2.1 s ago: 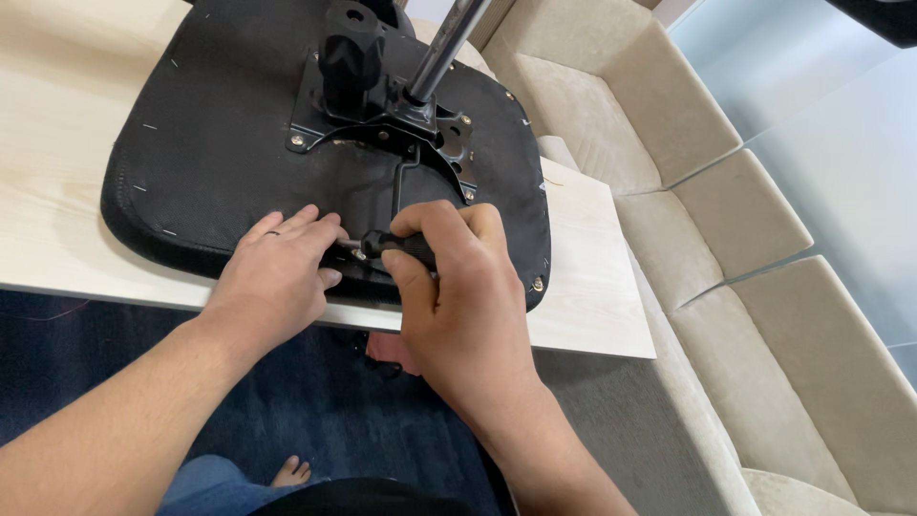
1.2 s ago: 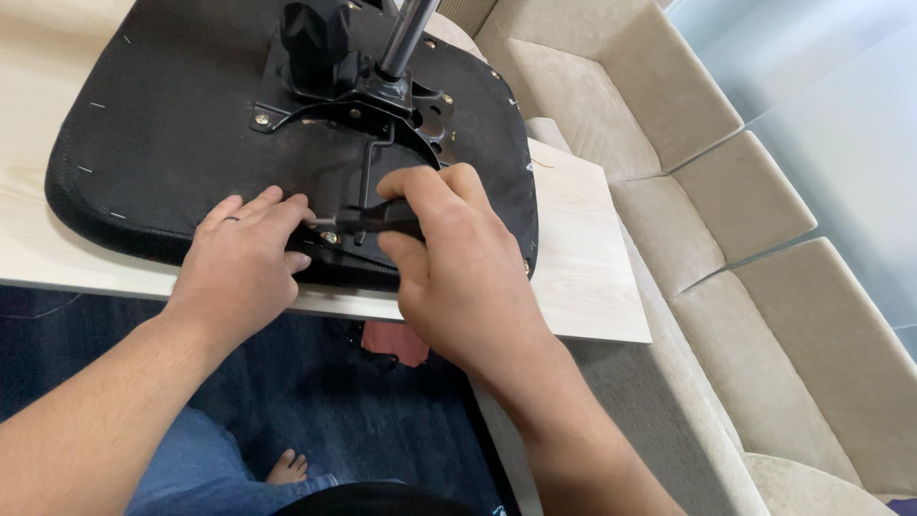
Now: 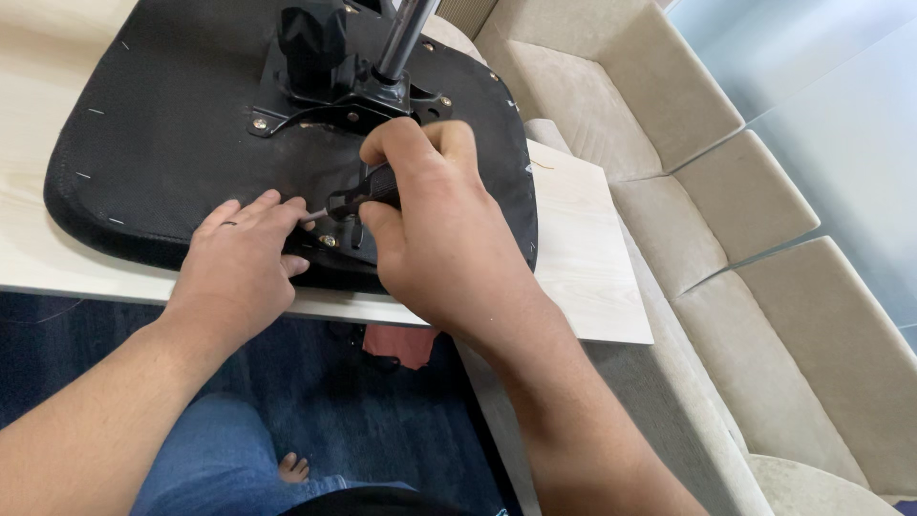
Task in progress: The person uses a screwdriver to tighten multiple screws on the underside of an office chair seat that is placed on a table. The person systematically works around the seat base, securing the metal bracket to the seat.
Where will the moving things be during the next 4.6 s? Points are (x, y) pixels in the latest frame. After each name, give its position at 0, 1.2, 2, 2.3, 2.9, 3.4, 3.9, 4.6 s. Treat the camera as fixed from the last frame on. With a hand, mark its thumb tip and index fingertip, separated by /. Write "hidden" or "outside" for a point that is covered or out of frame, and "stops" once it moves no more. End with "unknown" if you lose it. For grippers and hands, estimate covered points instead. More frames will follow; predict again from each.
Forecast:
black-handled screwdriver: (358, 196) (353, 210) (351, 203) (359, 212) (363, 214) (358, 225) (351, 221) (347, 218)
right hand: (372, 214)/(374, 159) (369, 229)/(372, 190) (371, 220)/(382, 176) (370, 233)/(379, 181) (383, 232)/(379, 177) (346, 235)/(358, 202) (348, 238)/(361, 208) (330, 230)/(369, 194)

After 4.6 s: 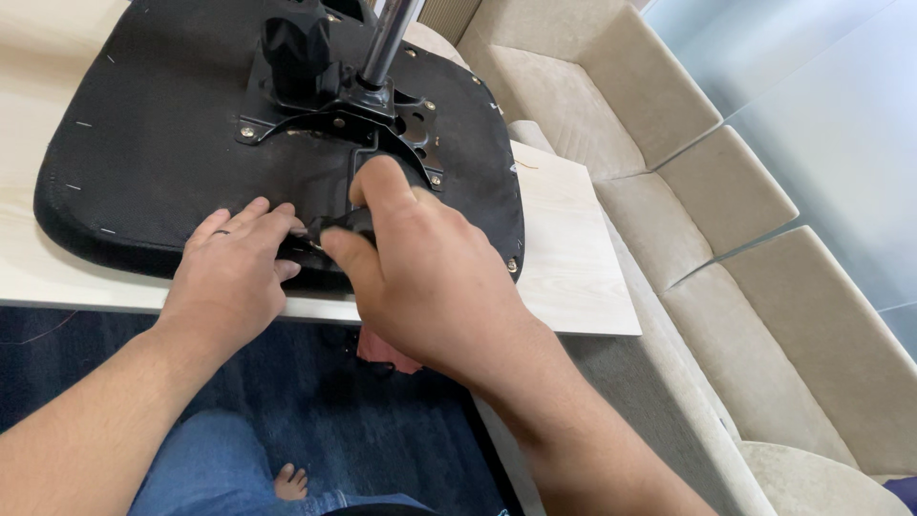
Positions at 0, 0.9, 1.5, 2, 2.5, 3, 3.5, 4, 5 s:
black-handled screwdriver: (344, 225) (347, 229) (355, 226) (357, 223) (358, 218) (356, 215) (357, 229) (365, 231) (360, 297)
black office chair seat with metal bracket: (297, 130) (291, 130) (294, 131) (296, 131) (297, 134) (300, 134) (302, 131) (293, 133) (245, 114)
left hand: (292, 263)/(288, 210) (292, 257)/(291, 211) (294, 260)/(290, 210) (293, 261)/(290, 211) (291, 262)/(287, 210) (291, 260)/(287, 208) (290, 258)/(290, 212) (261, 236)/(256, 196) (158, 220)/(40, 192)
right hand: (327, 238)/(364, 201) (369, 253)/(345, 215) (398, 243)/(357, 212) (384, 243)/(344, 176) (389, 238)/(360, 178) (376, 237)/(377, 187) (340, 258)/(352, 198) (375, 243)/(398, 202) (379, 330)/(401, 320)

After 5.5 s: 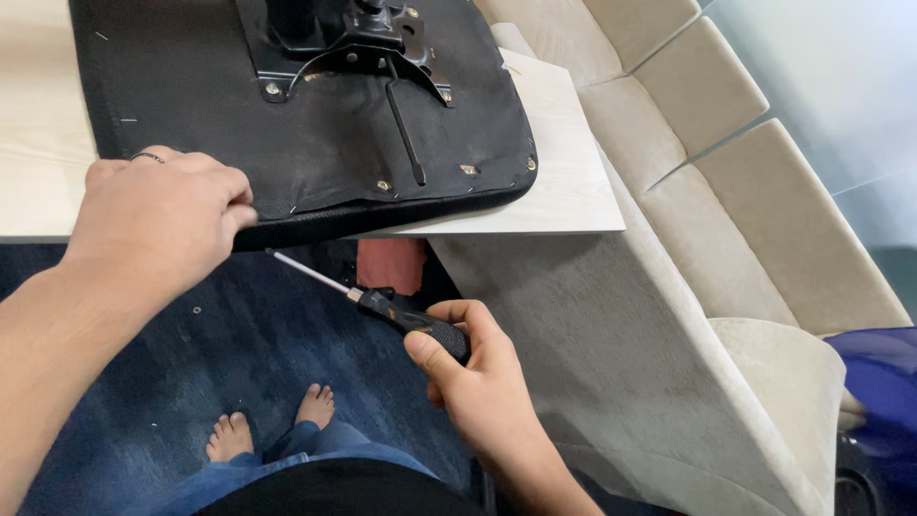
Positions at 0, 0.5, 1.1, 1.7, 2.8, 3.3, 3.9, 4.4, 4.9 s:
black-handled screwdriver: (381, 305) (362, 304) (347, 299) (339, 291) (311, 245) (312, 236) (337, 207) (338, 221) (339, 229)
black office chair seat with metal bracket: (304, 75) (269, 69) (264, 47) (267, 39) (269, 64) (272, 66) (272, 57) (272, 52) (273, 60)
left hand: (244, 218)/(227, 203) (246, 223)/(239, 218) (253, 225)/(245, 216) (269, 229)/(265, 213) (270, 213)/(273, 209) (268, 215)/(272, 210) (269, 216)/(271, 204) (258, 225)/(269, 206) (267, 222)/(271, 206)
right hand: (410, 335)/(420, 322) (390, 331)/(403, 321) (378, 321)/(387, 336) (369, 295)/(348, 321) (337, 306)/(316, 241) (341, 273)/(315, 219) (336, 214)/(371, 179) (352, 245)/(369, 205) (377, 248)/(391, 237)

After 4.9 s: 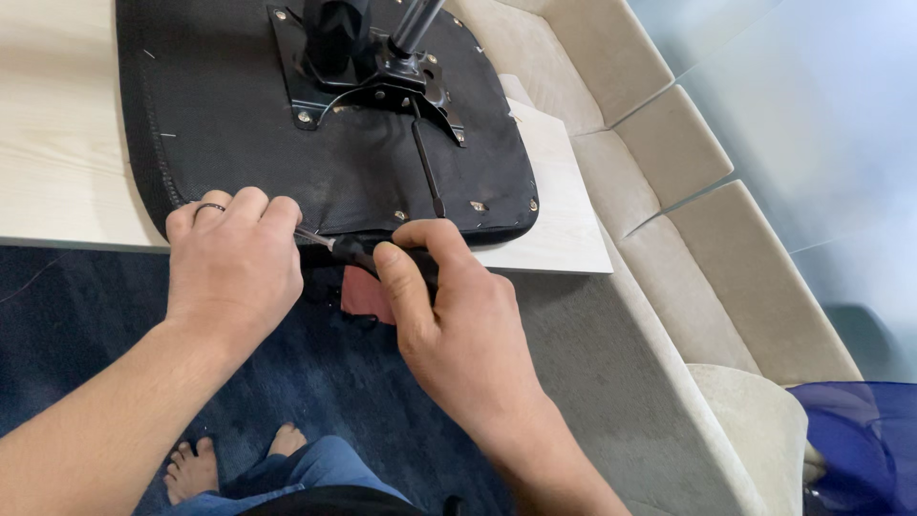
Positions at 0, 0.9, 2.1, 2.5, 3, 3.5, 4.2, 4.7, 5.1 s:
black-handled screwdriver: (360, 254) (346, 254) (360, 258) (364, 252) (361, 249) (383, 265) (362, 271) (355, 257) (373, 264)
black office chair seat with metal bracket: (330, 100) (330, 101) (327, 100) (332, 99) (339, 97) (343, 97) stops
right hand: (396, 275)/(405, 265) (373, 302)/(363, 240) (343, 277)/(376, 218) (389, 264)/(427, 219) (374, 274)/(379, 247) (393, 299)/(407, 231) (374, 338)/(352, 315) (377, 308)/(351, 266) (385, 300)/(380, 250)

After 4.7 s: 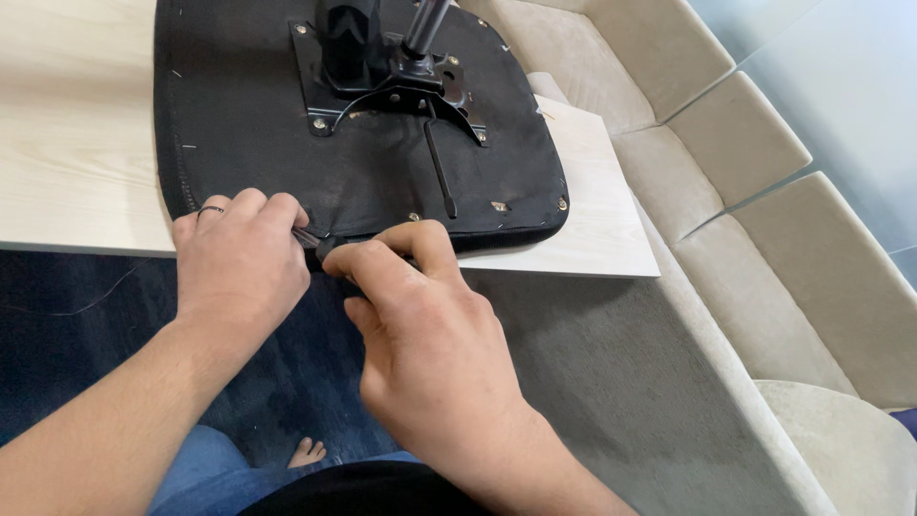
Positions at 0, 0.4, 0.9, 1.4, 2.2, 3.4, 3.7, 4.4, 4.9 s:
black-handled screwdriver: (330, 252) (352, 260) (361, 248) (347, 254) (360, 248) (377, 226) (359, 254) (362, 237) (411, 199)
black office chair seat with metal bracket: (352, 103) (352, 106) (348, 102) (348, 105) (345, 108) (339, 113) (330, 103) (344, 102) (343, 107)
left hand: (287, 240)/(295, 222) (287, 235)/(296, 220) (284, 238)/(292, 224) (286, 240)/(291, 225) (344, 274)/(349, 214) (359, 251)/(364, 206) (339, 253)/(355, 221) (326, 231)/(344, 212) (230, 169)/(217, 134)
right hand: (353, 304)/(326, 261) (365, 296)/(360, 246) (383, 285)/(375, 228) (357, 291)/(354, 241) (354, 279)/(357, 226) (347, 230)/(386, 218) (351, 292)/(364, 237) (368, 268)/(352, 215) (475, 134)/(463, 167)

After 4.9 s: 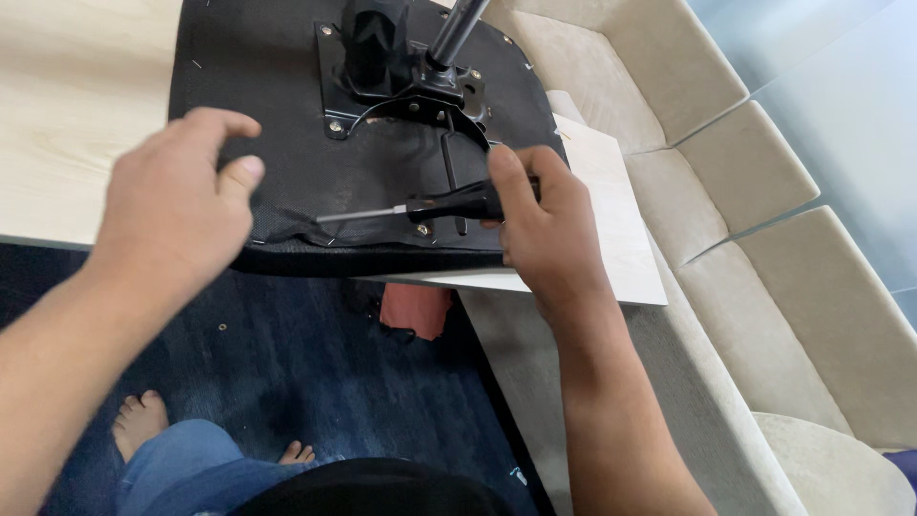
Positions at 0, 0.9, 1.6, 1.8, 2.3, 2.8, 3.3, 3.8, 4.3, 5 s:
black-handled screwdriver: (430, 206) (426, 189) (418, 163) (429, 159) (458, 151) (460, 310) (440, 358) (419, 353) (422, 355) (392, 322)
black office chair seat with metal bracket: (371, 113) (370, 135) (369, 127) (371, 126) (357, 99) (355, 127) (365, 135) (366, 135) (368, 130) (370, 128)
left hand: (254, 166)/(243, 131) (236, 160)/(165, 133) (232, 162)/(163, 137) (252, 178)/(175, 147) (287, 204)/(227, 159) (326, 257)/(334, 244) (322, 257)/(339, 240) (329, 242)/(343, 239) (340, 252)/(343, 242) (336, 244)/(350, 232)
right hand: (497, 147)/(482, 178) (470, 207)/(475, 199) (443, 202)/(448, 185) (461, 202)/(466, 182) (492, 187)/(501, 165) (500, 344)/(505, 331) (481, 399)/(483, 385) (461, 394)/(466, 385) (463, 394)/(463, 388) (389, 386)/(416, 381)

